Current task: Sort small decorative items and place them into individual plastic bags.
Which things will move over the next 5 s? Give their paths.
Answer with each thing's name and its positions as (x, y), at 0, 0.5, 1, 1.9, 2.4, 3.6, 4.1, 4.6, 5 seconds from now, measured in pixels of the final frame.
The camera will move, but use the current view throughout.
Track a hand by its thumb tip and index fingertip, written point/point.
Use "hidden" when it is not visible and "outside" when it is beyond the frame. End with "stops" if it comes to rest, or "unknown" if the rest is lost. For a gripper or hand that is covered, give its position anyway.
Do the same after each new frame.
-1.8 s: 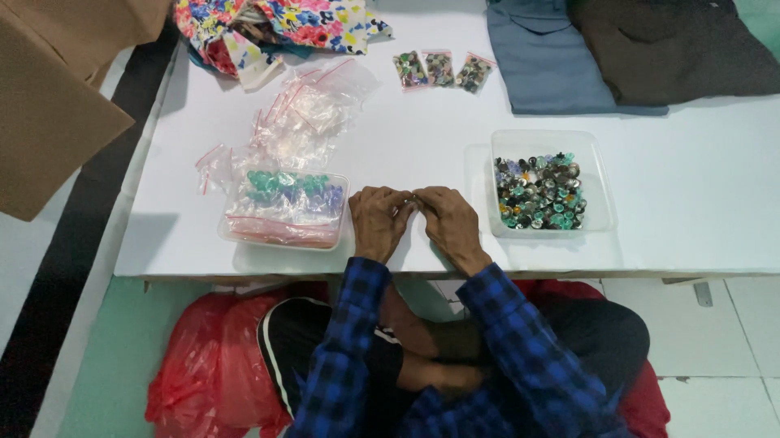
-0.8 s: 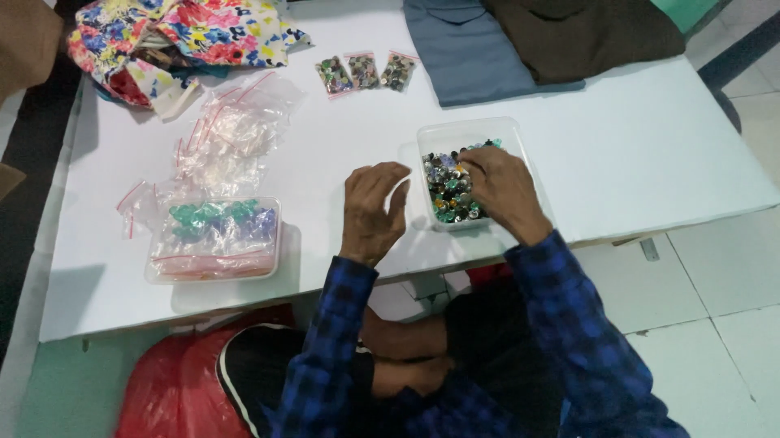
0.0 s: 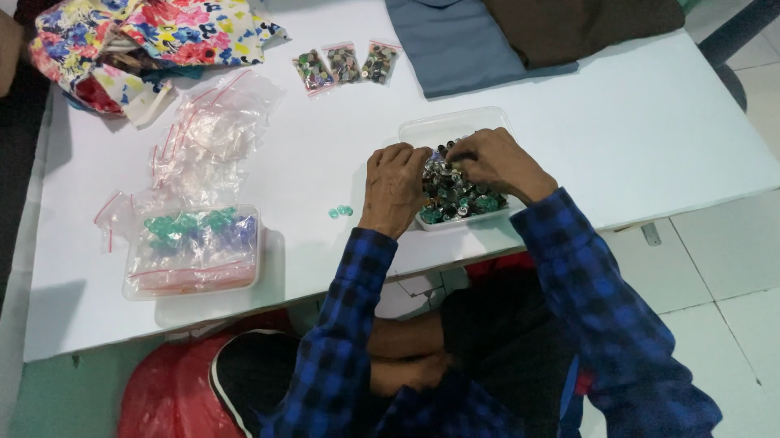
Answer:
left hand: (415, 172)/(430, 156) (408, 172)/(425, 153) (426, 173)/(432, 155) (435, 180)/(442, 170) (369, 188)/(360, 180) (334, 226)/(319, 208) (336, 224)/(327, 207) stops
right hand: (458, 165)/(450, 160) (462, 163)/(443, 163) (449, 164)/(445, 159) (461, 181)/(451, 167) (397, 202)/(393, 192) (345, 230)/(346, 201) (344, 218)/(345, 189) (352, 220)/(352, 195) (350, 221)/(350, 197)

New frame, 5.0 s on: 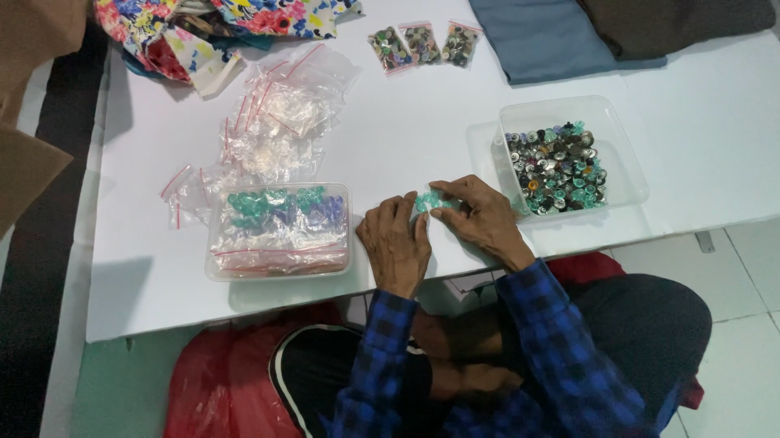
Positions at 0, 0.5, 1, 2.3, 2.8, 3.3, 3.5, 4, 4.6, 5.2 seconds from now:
left hand: (423, 214)/(416, 197) (422, 214)/(416, 196) (428, 214)/(422, 197) (522, 185)/(536, 190) (517, 160)/(521, 174) (508, 167)/(516, 171) (509, 171)/(515, 175) (524, 158)/(538, 154) (528, 153)/(532, 144) (422, 226)/(418, 218)
right hand: (436, 209)/(436, 184) (443, 212)/(438, 187) (445, 211)/(442, 185) (567, 180)/(549, 175) (574, 157)/(564, 145) (568, 162)/(562, 148) (568, 160)/(560, 151) (574, 157)/(568, 138) (583, 142)/(582, 134) (438, 228)/(442, 219)

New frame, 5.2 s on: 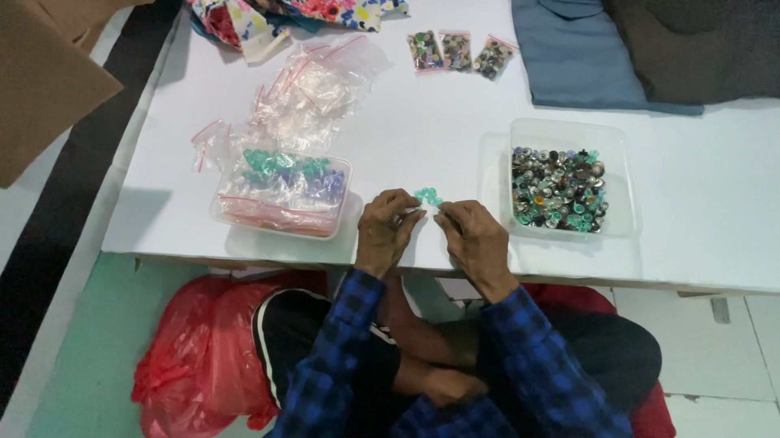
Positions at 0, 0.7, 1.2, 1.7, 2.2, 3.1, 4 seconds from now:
small clear zip bag with red seal: hidden hidden (358, 64) (362, 89) (399, 119) (414, 173) (401, 186)
left hand: (422, 211)/(420, 202) (392, 197)/(392, 183) (408, 217)/(392, 179) (404, 216)/(393, 182) (409, 194)/(384, 171) (416, 194)/(413, 193) (399, 198)/(400, 208)
right hand: (437, 216)/(442, 208) (412, 178)/(413, 172) (353, 108)/(337, 94) (354, 115)/(356, 115) (408, 122)/(403, 120) (413, 187)/(419, 172) (447, 204)/(423, 197)

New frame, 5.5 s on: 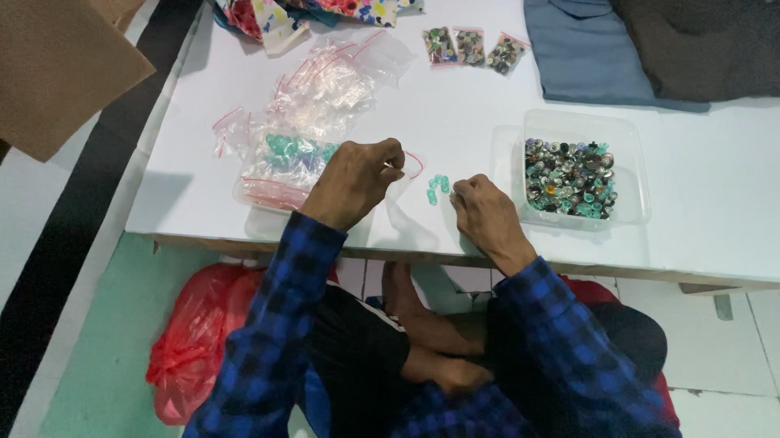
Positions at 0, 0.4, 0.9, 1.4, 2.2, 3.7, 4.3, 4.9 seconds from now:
small bunch of teal buttons: (438, 187) (438, 187) (438, 187) (438, 187) (438, 187) (438, 187) (431, 196) (392, 199)
left hand: (396, 172)/(398, 168) (399, 180)/(402, 174) (386, 171)/(390, 166) (395, 171)/(398, 170) (392, 169)/(398, 169) (396, 174)/(399, 144) stops
right hand: (454, 200)/(455, 192) (424, 167)/(421, 158) (447, 187)/(434, 166) (456, 190)/(445, 179) (448, 190)/(443, 180) (429, 161)/(431, 146) (434, 200)/(427, 193) (411, 167)/(397, 149)

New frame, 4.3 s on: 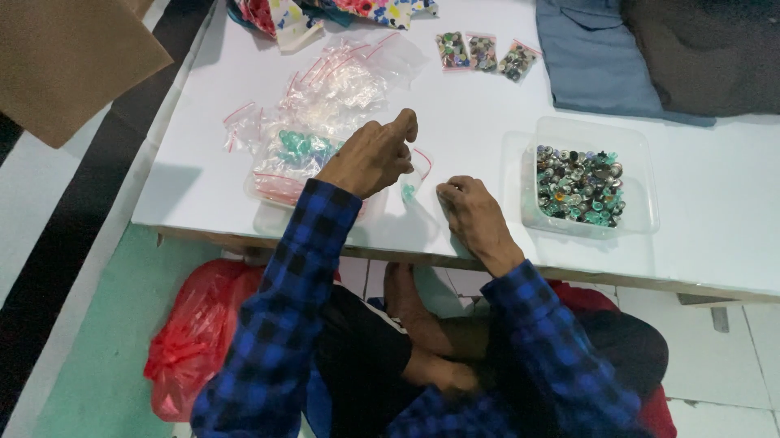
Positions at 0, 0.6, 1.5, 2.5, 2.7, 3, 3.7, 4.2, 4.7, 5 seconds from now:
small clear zip bag with red seal: (414, 178) (412, 180) (421, 186) (414, 160) (407, 155) (361, 141) (343, 160) (340, 163) (332, 169) (342, 161)
small bunch of teal buttons: (441, 195) (405, 194) (417, 198) (424, 172) (421, 155) (372, 123) (346, 146) (346, 148) (337, 155) (347, 144)
left hand: (405, 169)/(411, 143) (407, 170)/(413, 142) (428, 168)/(421, 163) (402, 143)/(400, 142) (380, 150)/(373, 149) (352, 167)/(336, 173) (341, 177)/(334, 165) (359, 189)/(341, 169) (355, 197)/(336, 179) (356, 200)/(334, 170)
right hand: (444, 199)/(437, 191) (426, 163)/(414, 145) (444, 177)/(447, 133) (427, 178)/(429, 154) (428, 152)/(430, 132) (374, 114)/(370, 97) (349, 149)/(333, 124) (345, 176)/(332, 137) (348, 182)/(325, 148) (350, 180)/(333, 134)

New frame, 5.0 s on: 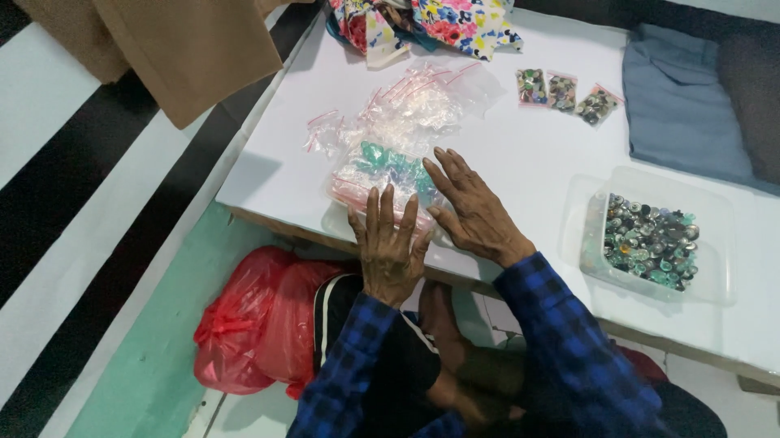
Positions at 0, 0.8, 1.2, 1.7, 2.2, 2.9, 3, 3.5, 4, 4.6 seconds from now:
left hand: (431, 229)/(416, 197) (432, 235)/(422, 205) (433, 233)/(424, 202) (450, 236)/(436, 199) (604, 223)/(628, 204) (597, 214)/(620, 211) (602, 212)/(605, 218) (604, 212)/(625, 206) (631, 183)/(638, 177) (645, 180)/(649, 170)
right hand: (428, 209)/(421, 162) (427, 217)/(419, 179) (429, 217)/(423, 178) (454, 203)/(455, 169) (640, 210)/(630, 202) (654, 204)/(650, 192) (665, 198)/(651, 189) (678, 196)/(662, 183) (632, 234)/(630, 227) (660, 207)/(648, 207)

